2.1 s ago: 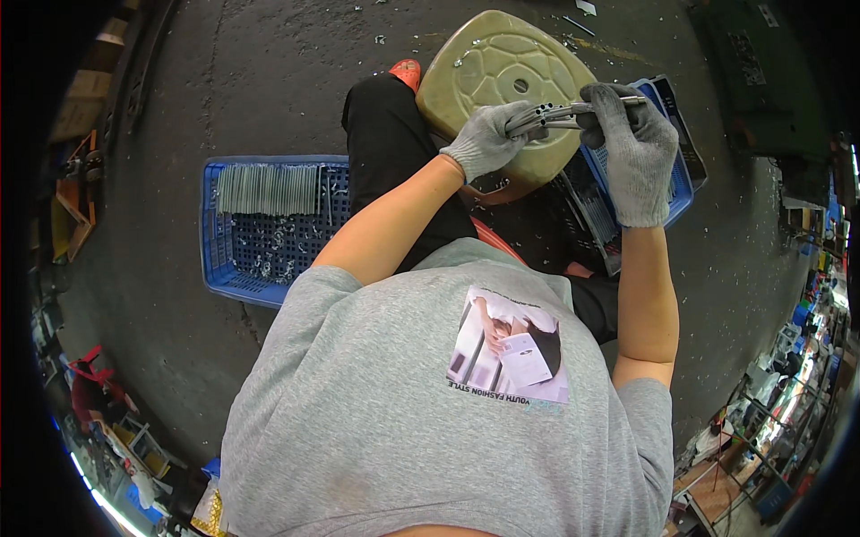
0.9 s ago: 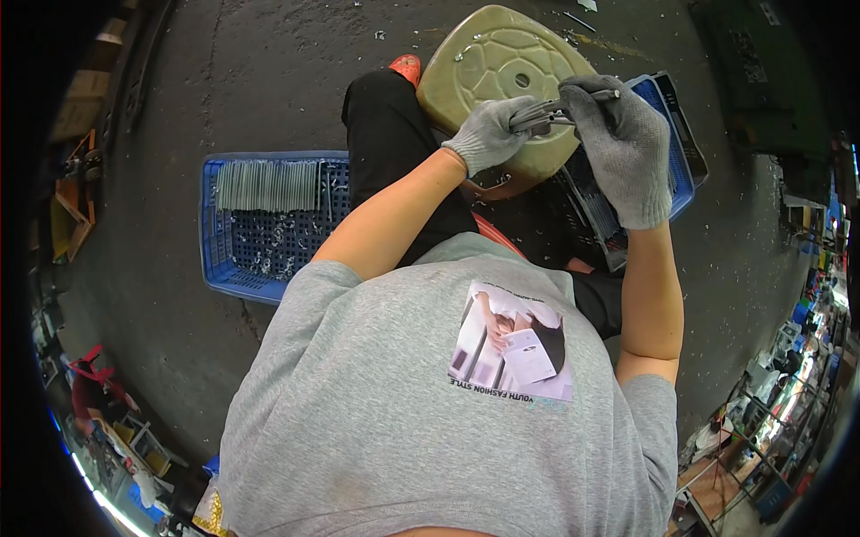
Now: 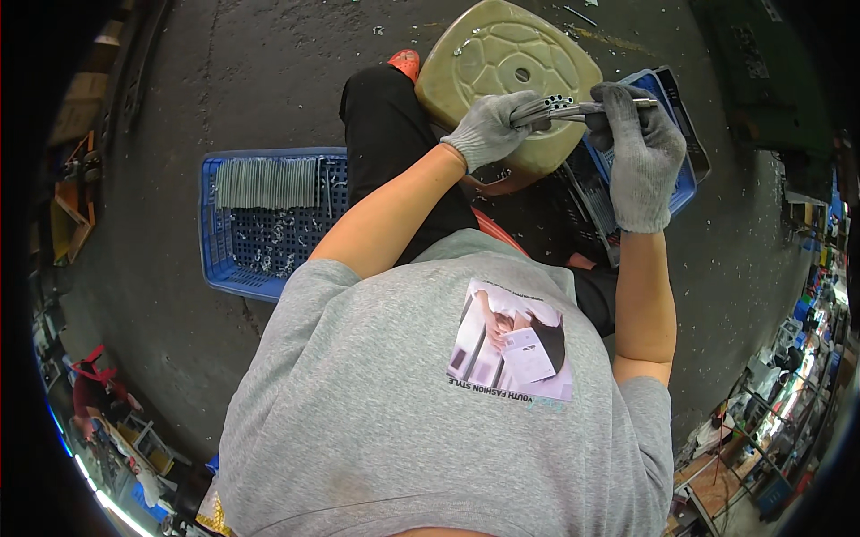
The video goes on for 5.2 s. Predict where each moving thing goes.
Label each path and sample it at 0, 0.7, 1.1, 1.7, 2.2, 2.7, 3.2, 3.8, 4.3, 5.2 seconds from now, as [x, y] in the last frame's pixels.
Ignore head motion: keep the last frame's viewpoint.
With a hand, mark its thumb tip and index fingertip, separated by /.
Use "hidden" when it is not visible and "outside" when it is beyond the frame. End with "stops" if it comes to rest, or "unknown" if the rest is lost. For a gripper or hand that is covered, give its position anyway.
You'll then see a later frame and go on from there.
bundle of silver metal tubes: [548, 110] [545, 110] [552, 96] [661, 179] hidden hidden hidden hidden hidden hidden
slim metal rod tool: [614, 105] [624, 113] hidden hidden hidden hidden [674, 136] hidden hidden hidden
left hand: [530, 127]/[544, 107] [528, 126]/[540, 109] [529, 122]/[535, 101] [585, 141]/[592, 129] [578, 148]/[580, 141] [572, 146]/[573, 139] [591, 139]/[594, 132] [681, 204]/[687, 177] [673, 288]/[687, 273] [464, 370]/[494, 345]
right hand: [616, 94]/[604, 90] [620, 103]/[608, 94] [561, 118]/[564, 114] [660, 172]/[657, 174] [658, 184]/[662, 173] [660, 173]/[660, 172] [695, 160]/[685, 149] [648, 168]/[654, 169] [707, 351]/[703, 357] [634, 353]/[648, 350]

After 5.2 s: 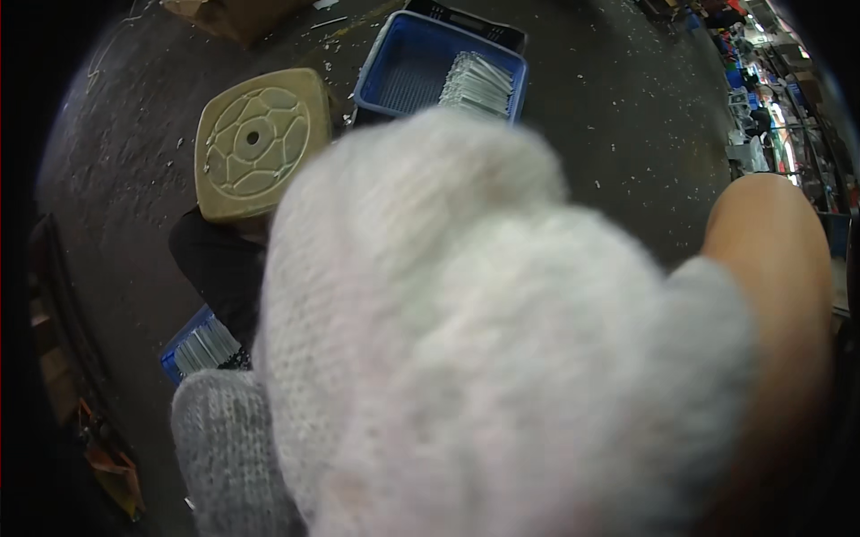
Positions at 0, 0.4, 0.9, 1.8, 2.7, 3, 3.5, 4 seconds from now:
left hand: [318, 408]/[331, 373] [326, 411]/[329, 379] [327, 373]/[342, 346] [311, 367]/[309, 338] [213, 362]/[214, 359] [264, 327]/[252, 336] [268, 314]/[241, 328] [268, 315]/[253, 322]
right hand: [503, 267]/[532, 246] [519, 296]/[535, 263] [644, 233]/[636, 205] [412, 307]/[413, 284] [260, 131]/[256, 121] [270, 126]/[265, 119] [290, 113]/[280, 111] [281, 118]/[274, 116]

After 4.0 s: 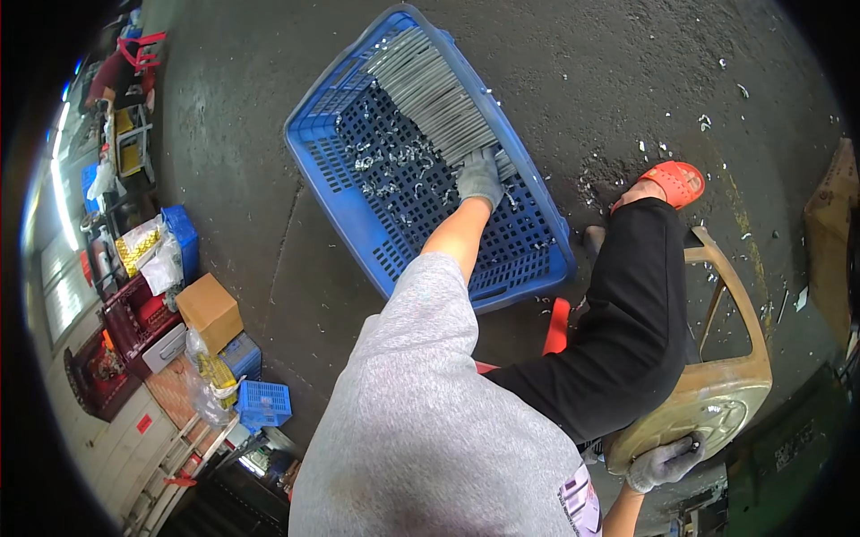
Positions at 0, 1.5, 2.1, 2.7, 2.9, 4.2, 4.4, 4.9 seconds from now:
slim metal rod tool: hidden hidden [655, 482] [648, 506] [652, 535] outside outside outside
bundle of silver metal tubes: [481, 158] [539, 228] [679, 459] [679, 436] [679, 434] [676, 450] stops
left hand: [493, 182]/[484, 156] [564, 236]/[577, 191] [662, 467]/[675, 466] [654, 448]/[664, 447] [655, 445]/[665, 444] [654, 459]/[666, 456] stops
right hand: [688, 444]/[697, 432] [687, 411]/[704, 408] [651, 485]/[658, 480] [649, 507]/[651, 500] outside/[661, 532] outside outside outside

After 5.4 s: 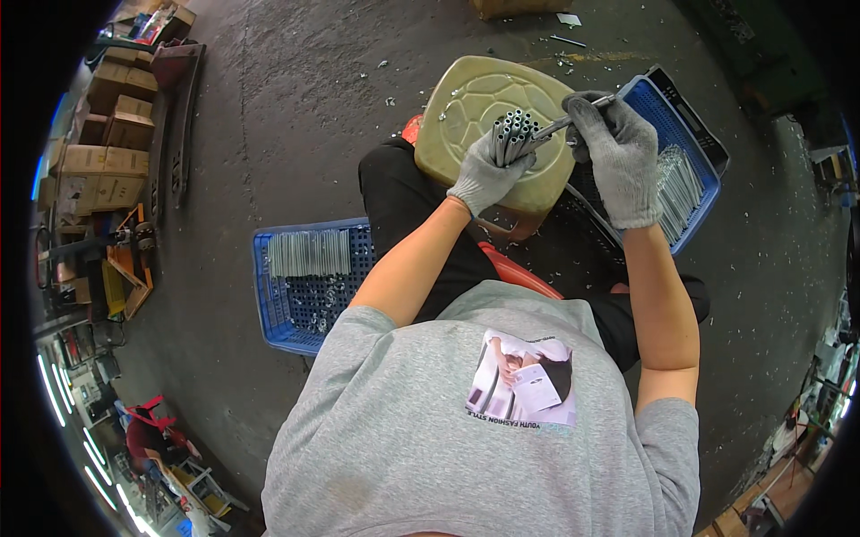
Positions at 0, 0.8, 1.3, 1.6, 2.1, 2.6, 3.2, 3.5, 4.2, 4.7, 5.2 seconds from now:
bundle of silver metal tubes: [515, 136] [519, 136] [534, 143] [527, 136] [517, 139] [519, 138] [519, 133] [509, 133] [466, 127] [485, 135] [484, 138]
small bundle of silver metal tubes: hidden hidden hidden hidden hidden hidden hidden [550, 136] [650, 144] [662, 181] [665, 184]
left hand: [529, 160]/[525, 140] [532, 161]/[530, 142] [534, 165]/[531, 141] [534, 162]/[533, 137] [532, 164]/[528, 142] [533, 162]/[530, 141] [524, 164]/[522, 139] [524, 168]/[523, 143] [498, 145]/[497, 131] [508, 154]/[506, 144] [509, 161]/[506, 153]
right hand: [575, 111]/[568, 103] [580, 104]/[574, 98] [563, 128]/[555, 122] [565, 121]/[560, 112] [574, 100]/[569, 96] [562, 107]/[555, 96] [528, 150]/[530, 117] [531, 138]/[537, 120] [632, 136]/[640, 129] [669, 194]/[673, 185] [672, 196]/[676, 191]

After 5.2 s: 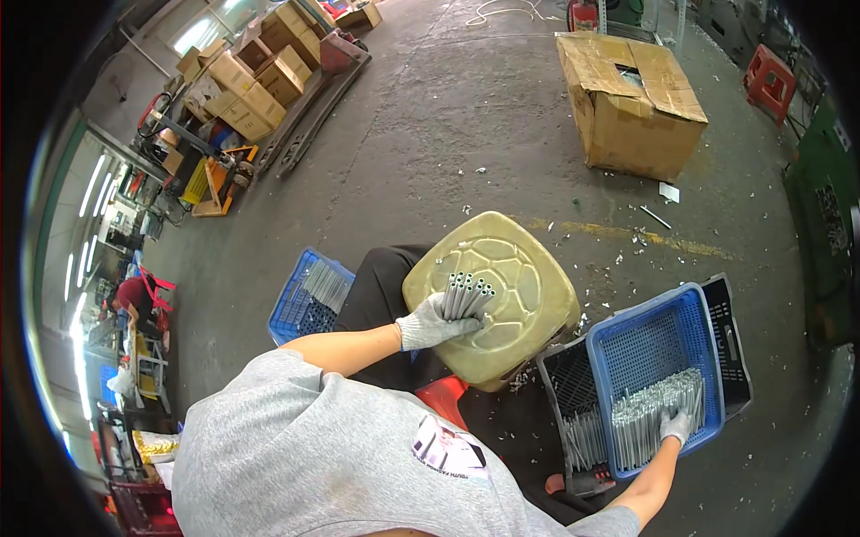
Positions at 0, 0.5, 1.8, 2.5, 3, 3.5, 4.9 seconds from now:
slim metal rod tool: hidden hidden [480, 332] [496, 325] [486, 323] [515, 320] [510, 313]
bundle of silver metal tubes: [464, 295] [481, 295] [491, 306] [499, 307] [501, 310] [503, 311] [516, 316]
left hand: [474, 325]/[475, 317] [488, 322]/[496, 299] [497, 332]/[501, 320] [500, 330]/[504, 318] [501, 331]/[507, 317] [502, 330]/[508, 316] [505, 330]/[513, 320]
right hand: [671, 415]/[680, 411] [659, 384]/[666, 383] [480, 331]/[483, 321] [492, 323]/[496, 313] [482, 319]/[487, 315] [518, 314]/[517, 315] [513, 305]/[513, 305]

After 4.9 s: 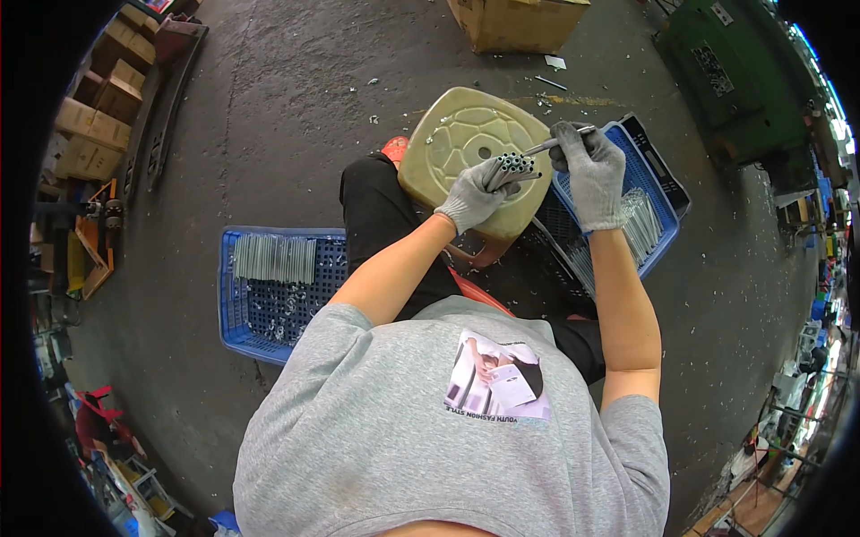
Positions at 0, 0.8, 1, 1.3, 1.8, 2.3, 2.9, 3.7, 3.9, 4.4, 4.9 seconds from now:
slim metal rod tool: [559, 141] [554, 144] [552, 148] [543, 149] [550, 143] [560, 150] [552, 157] [552, 157] [553, 151] [542, 150] [550, 144]
right hand: [563, 133]/[558, 135] [556, 139]/[554, 136] [552, 143]/[550, 140] [538, 147]/[536, 143] [551, 138]/[546, 134] [560, 142]/[557, 138] [548, 159]/[543, 154] [541, 155]/[538, 148] [553, 147]/[549, 140] [535, 150]/[532, 144] [548, 138]/[542, 135]

